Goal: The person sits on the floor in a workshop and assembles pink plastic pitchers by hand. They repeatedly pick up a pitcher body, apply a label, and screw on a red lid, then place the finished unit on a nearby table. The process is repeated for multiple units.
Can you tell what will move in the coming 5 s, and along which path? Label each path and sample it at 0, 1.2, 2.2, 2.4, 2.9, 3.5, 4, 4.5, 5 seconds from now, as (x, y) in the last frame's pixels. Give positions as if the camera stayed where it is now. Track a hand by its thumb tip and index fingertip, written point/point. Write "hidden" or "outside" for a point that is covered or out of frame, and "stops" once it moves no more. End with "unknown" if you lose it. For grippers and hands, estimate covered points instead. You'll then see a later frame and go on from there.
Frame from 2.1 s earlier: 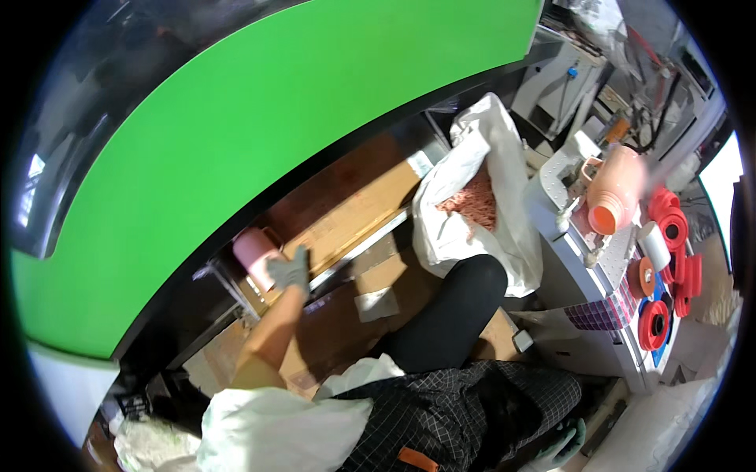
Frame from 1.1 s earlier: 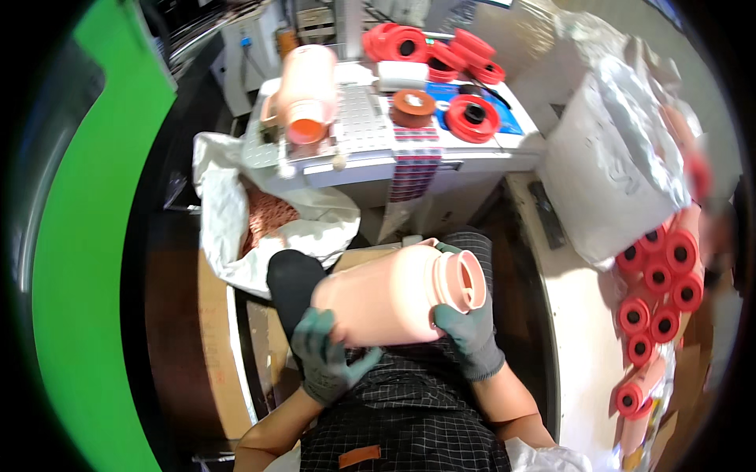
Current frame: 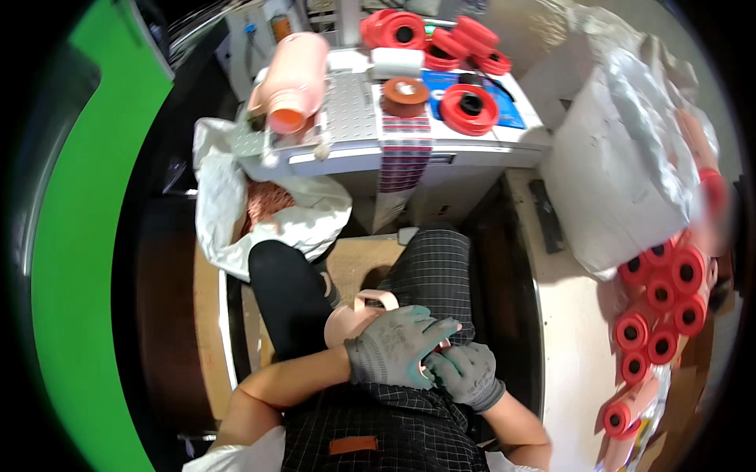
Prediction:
pink pitcher body: (369, 329) (400, 341) (460, 314) (490, 306) (497, 316) (391, 318) (343, 331) (347, 318) (365, 313)
left hand: (432, 378)/(458, 325) (411, 354)/(416, 324) (398, 345)/(405, 298) (407, 331)/(406, 290) (404, 332)/(404, 285) (431, 342)/(434, 284) (406, 357)/(399, 331) (383, 356)/(373, 337) (361, 320)/(359, 306)
right hand: (432, 370)/(435, 360) (661, 185)/(666, 180) (611, 291)/(623, 289) (600, 281)/(614, 273) (589, 302)/(595, 304) (582, 307)/(580, 298) (419, 329)/(437, 289) (382, 366)/(385, 331) (368, 352)/(378, 335)

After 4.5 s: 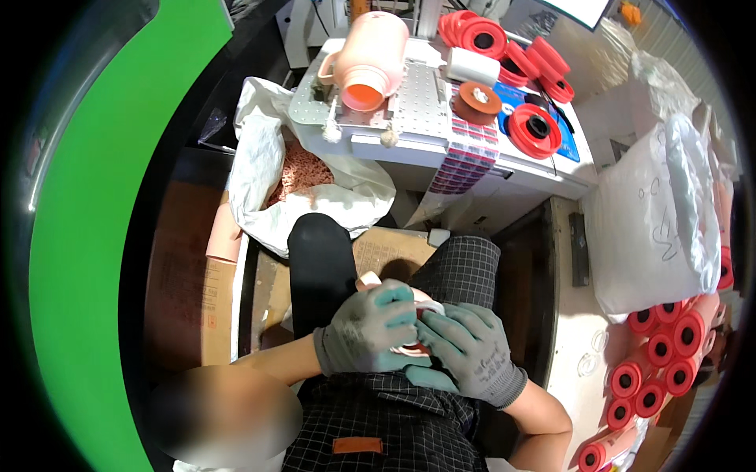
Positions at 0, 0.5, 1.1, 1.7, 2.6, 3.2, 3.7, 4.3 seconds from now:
pink pitcher body: (402, 319) (412, 316) (423, 332) (446, 351) (501, 301) (499, 305) (551, 266) (395, 57)
pink pitcher body: (372, 59) (372, 59) (372, 59) (372, 59) (372, 59) (372, 59) (377, 55) (340, 278)
small red and grey label: hidden hidden hidden hidden hidden (486, 268) (570, 223) hidden
left hand: (413, 357)/(408, 337) (402, 319)/(403, 304) (418, 328)/(427, 306) (469, 284)/(473, 255) (457, 171)/(452, 163) (485, 269)/(475, 270) (374, 141)/(379, 101) (349, 295)/(313, 242)
right hand: (414, 368)/(425, 335) (399, 351)/(414, 337) (403, 357)/(430, 354) (508, 374)/(499, 356) (476, 370)/(532, 343) (472, 369)/(530, 346) (551, 338)/(577, 314) (399, 121)/(419, 60)

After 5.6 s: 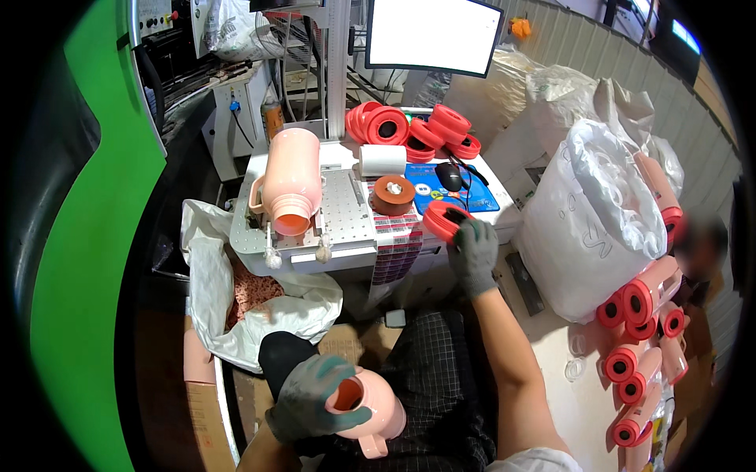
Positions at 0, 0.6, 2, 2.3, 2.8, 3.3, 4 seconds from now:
pink pitcher body: (366, 407) (355, 362) (440, 384) (443, 380) (417, 392) (410, 388) (610, 352)
red screw-on lid: (448, 221) (471, 351) (508, 381) (513, 375) (495, 403) (489, 398) hidden
small red and grey label: hidden (375, 368) (451, 365) (475, 379) (444, 426) (443, 415) hidden
left hand: (365, 411)/(352, 374) (283, 360)/(282, 344) (380, 379)/(380, 365) (358, 372)/(353, 358) (339, 370)/(341, 353) (349, 370)/(343, 345) (421, 396)/(411, 348)
right hand: (453, 239)/(461, 230) (473, 361)/(479, 348) (490, 425)/(506, 382) (513, 397)/(510, 369) (568, 376)/(533, 357) (587, 386)/(558, 344) (616, 398)/(615, 378)

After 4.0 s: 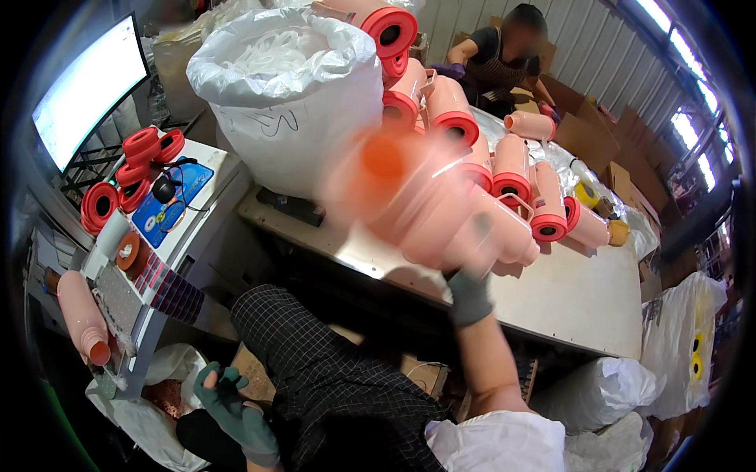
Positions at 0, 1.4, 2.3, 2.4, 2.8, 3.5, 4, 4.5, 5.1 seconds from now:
pink pitcher body: (416, 195) (585, 183) (542, 153) stops
red screw-on lid: hidden (587, 135) (563, 141) (559, 142) (539, 148) stops
bunch of translucent white rings: hidden hidden hidden hidden hidden (252, 61) (275, 8) outside (427, 167)
left hand: (243, 402)/(208, 369) (255, 381)/(252, 371) (261, 372)/(261, 367) (252, 384)/(253, 379) (251, 388)/(252, 389) (239, 402)/(240, 401) (242, 394)/(243, 393) (243, 392)/(247, 392) (257, 385)/(261, 386)
right hand: (478, 226)/(458, 209) (585, 230)/(579, 220) (251, 70)/(254, 48) (247, 84)/(252, 67) (245, 98)/(248, 89) (266, 75)/(266, 52) (285, 28)/(305, 3) outside (437, 159)/(438, 143)

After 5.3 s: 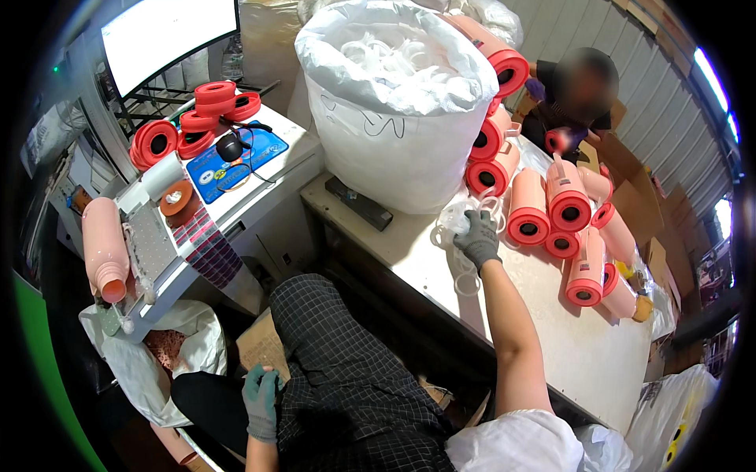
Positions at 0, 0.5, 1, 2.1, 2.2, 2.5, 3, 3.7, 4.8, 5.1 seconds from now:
pink pitcher body: (174, 441) (174, 441) (174, 441) (189, 435) (209, 421) (270, 384) (272, 409) (279, 410) (268, 397) (278, 398)
bunch of translucent white rings: (468, 219) (464, 238) stops
translucent white ring: hidden hidden hidden hidden hidden hidden hidden hidden (444, 275) (409, 303)
left hand: (269, 371)/(271, 373) (278, 370)/(281, 368) (267, 383)/(264, 378) (228, 458)/(222, 451) (238, 452)/(232, 444) (254, 441)/(259, 440) (343, 403)/(313, 354) (338, 400)/(298, 355) (287, 410)/(254, 370) (298, 394)/(272, 352)
right hand: (459, 236)/(468, 213) (471, 227)/(481, 199) (462, 211)/(463, 196) (193, 372)/(184, 357) (190, 355)/(184, 349) (305, 392)/(284, 330) (332, 388)/(327, 382) (321, 388)/(329, 381) (436, 276)/(440, 268) (448, 264)/(449, 263)

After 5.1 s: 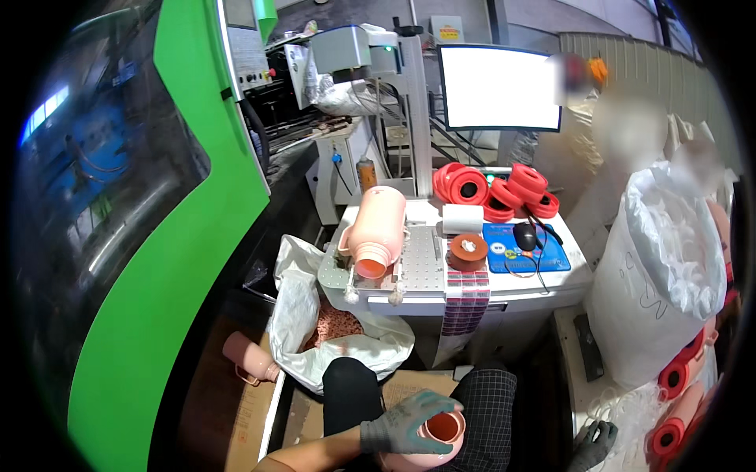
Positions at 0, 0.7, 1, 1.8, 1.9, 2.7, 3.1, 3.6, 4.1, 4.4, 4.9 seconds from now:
pink pitcher body: (428, 439) (427, 445) (421, 443) (420, 437) (414, 438) (456, 459) (525, 403) (513, 406) (512, 410) (509, 410) (536, 393)
small red and grey label: hidden hidden hidden hidden hidden hidden hidden hidden (493, 377) (490, 383) (536, 360)
translucent white ring: (562, 437) (428, 431) (423, 426) (430, 429) (429, 429) hidden hidden hidden hidden hidden hidden
left hand: (444, 447)/(458, 407) (430, 445)/(428, 433) (424, 447)/(425, 430) (422, 417)/(427, 409) (420, 416)/(427, 408) (457, 470)/(463, 436) (466, 296)/(459, 278) (462, 288)/(456, 283) (483, 375)/(485, 378) (487, 383)/(486, 384) (401, 326)/(384, 299)
right hand: (600, 425)/(601, 424) (441, 430)/(454, 407) (431, 449)/(432, 426) (410, 450)/(429, 431) (411, 450)/(430, 437) outside/(528, 447) (540, 457)/(565, 432) (501, 465)/(554, 437) (492, 469)/(549, 442) (488, 469)/(545, 440) (539, 449)/(581, 420)

